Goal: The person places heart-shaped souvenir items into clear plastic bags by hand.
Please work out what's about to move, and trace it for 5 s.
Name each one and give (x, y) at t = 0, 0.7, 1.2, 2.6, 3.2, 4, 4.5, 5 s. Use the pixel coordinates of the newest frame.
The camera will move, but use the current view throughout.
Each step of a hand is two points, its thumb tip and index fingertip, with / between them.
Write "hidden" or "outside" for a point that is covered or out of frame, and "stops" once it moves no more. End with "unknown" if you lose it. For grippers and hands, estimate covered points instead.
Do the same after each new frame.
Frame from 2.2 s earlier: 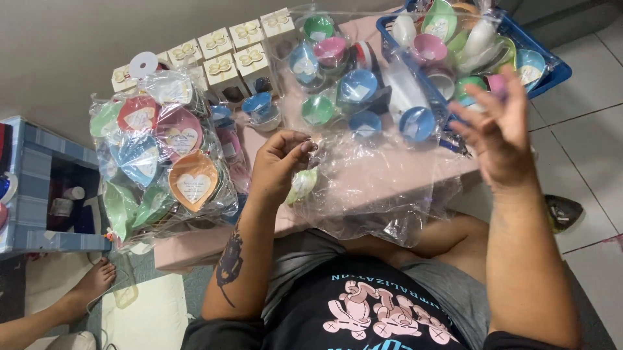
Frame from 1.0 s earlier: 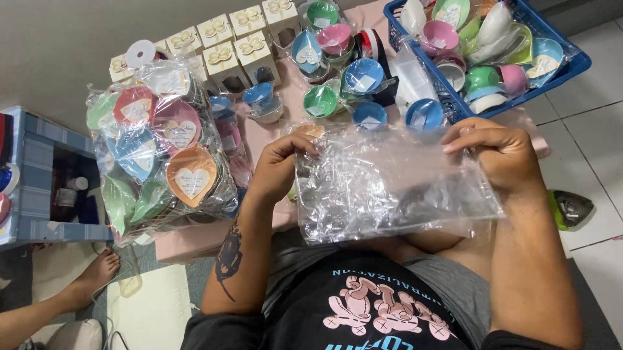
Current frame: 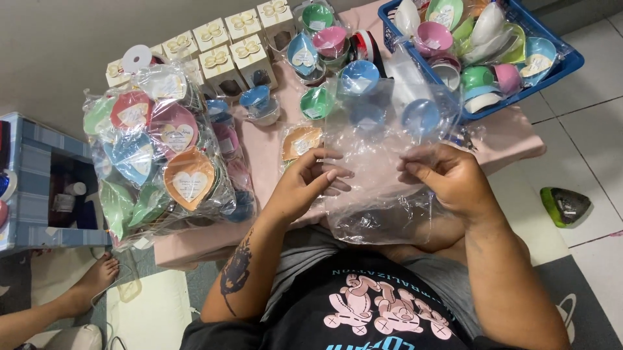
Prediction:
small empty clear plastic bag: (385, 160) (381, 211) (377, 154) (347, 193) (342, 185) (331, 106) (346, 63) (276, 10)
left hand: (335, 170)/(339, 157) (320, 174)/(336, 156) (334, 172)/(324, 173) (316, 182)/(319, 178) (312, 182)/(315, 165) (304, 124)/(297, 118) (296, 82)/(292, 71) (288, 79)/(267, 53)
right hand: (406, 168)/(402, 154) (416, 184)/(401, 195) (466, 201)/(405, 138) (364, 181)/(363, 168) (355, 171)/(337, 172) (330, 119)/(341, 56) (366, 61)/(365, 44) (305, 3)/outside

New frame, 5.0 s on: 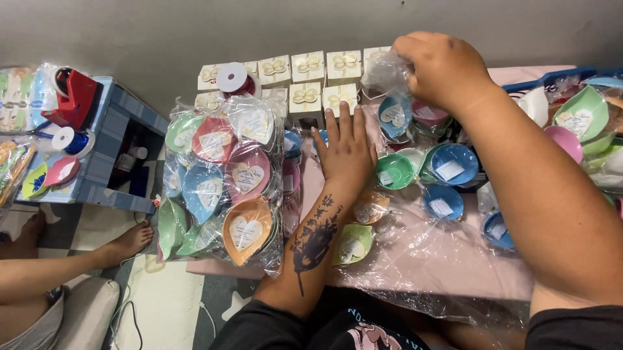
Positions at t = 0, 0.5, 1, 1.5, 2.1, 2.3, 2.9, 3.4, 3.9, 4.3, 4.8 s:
small empty clear plastic bag: (386, 73) (347, 79) (338, 91) (339, 81) (350, 77) stops
wrapped stack of white leaf-shaped dishes: (611, 175) (611, 175) (611, 175) (611, 175) (611, 175) (611, 175) (611, 175) (611, 175) (611, 175) (611, 175) outside
left hand: (372, 140)/(358, 106) (376, 155)/(358, 116) (378, 157)/(358, 121) (376, 155)/(356, 120) (367, 242)/(370, 210) (376, 267)/(379, 229) (382, 257)/(383, 218) (378, 254)/(369, 209) (376, 255)/(372, 210) stops
right hand: (420, 74)/(404, 63) (381, 74)/(361, 71) (354, 97)/(335, 77) (364, 79)/(343, 68) (413, 161)/(421, 111) (414, 263)/(412, 224) (516, 338)/(547, 324) (511, 315)/(517, 295) (610, 321)/(607, 306) outside (601, 188)/outside

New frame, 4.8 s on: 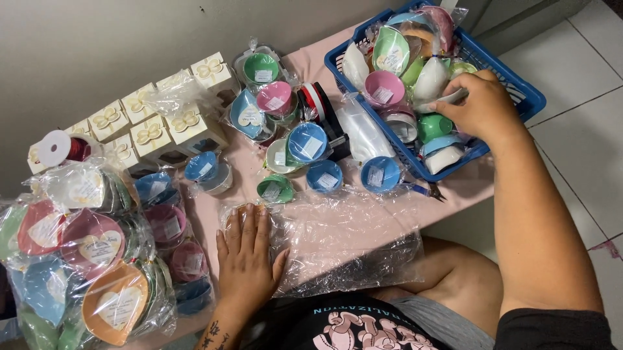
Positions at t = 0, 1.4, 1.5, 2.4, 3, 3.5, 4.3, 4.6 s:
large clear plastic packing bag: (326, 245) (326, 245) (326, 245) (326, 245) (326, 245) (327, 244) (335, 233) (331, 234)
wrapped stack of white leaf-shaped dishes: (448, 97) (320, 243) (320, 251) (350, 296) (363, 325) (472, 248) (465, 227) (446, 226)
left hand: (287, 252)/(262, 210) (310, 248)/(305, 212) (304, 253)/(298, 215) (336, 309)/(332, 277) (351, 322)/(357, 289) (376, 279)/(379, 264) (402, 197)/(406, 203) (396, 203)/(400, 215)
right hand: (431, 106)/(447, 97) (336, 271)/(354, 241) (343, 273)/(356, 232) (359, 295)/(366, 266) outside/(369, 326) (472, 268)/(485, 256) (463, 245)/(480, 236) (449, 238)/(459, 238)

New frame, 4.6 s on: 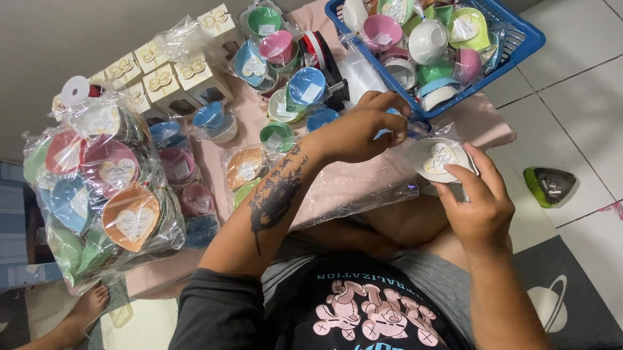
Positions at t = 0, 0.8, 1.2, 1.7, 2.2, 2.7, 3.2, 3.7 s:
large clear plastic packing bag: (331, 181) (330, 181) (326, 184) (320, 186) (319, 179) (283, 175) (272, 168) (285, 169)
wrapped stack of white leaf-shaped dishes: (439, 159) (432, 164) (429, 163) (400, 171) (340, 172) (302, 166) (310, 158) (306, 163)
left hand: (391, 138)/(394, 148) (393, 143)/(400, 146) (391, 150)/(398, 154) (373, 148)/(411, 124) (260, 188)/(247, 157) (267, 194)/(252, 164) (262, 194)/(252, 165) (289, 184)/(272, 147)
right hand: (443, 175)/(450, 169) (438, 183)/(444, 172) (435, 180)/(439, 167) (410, 188)/(404, 169) (364, 183)/(359, 164) (323, 178)/(312, 164) (333, 171)/(330, 135) (329, 167)/(321, 156)

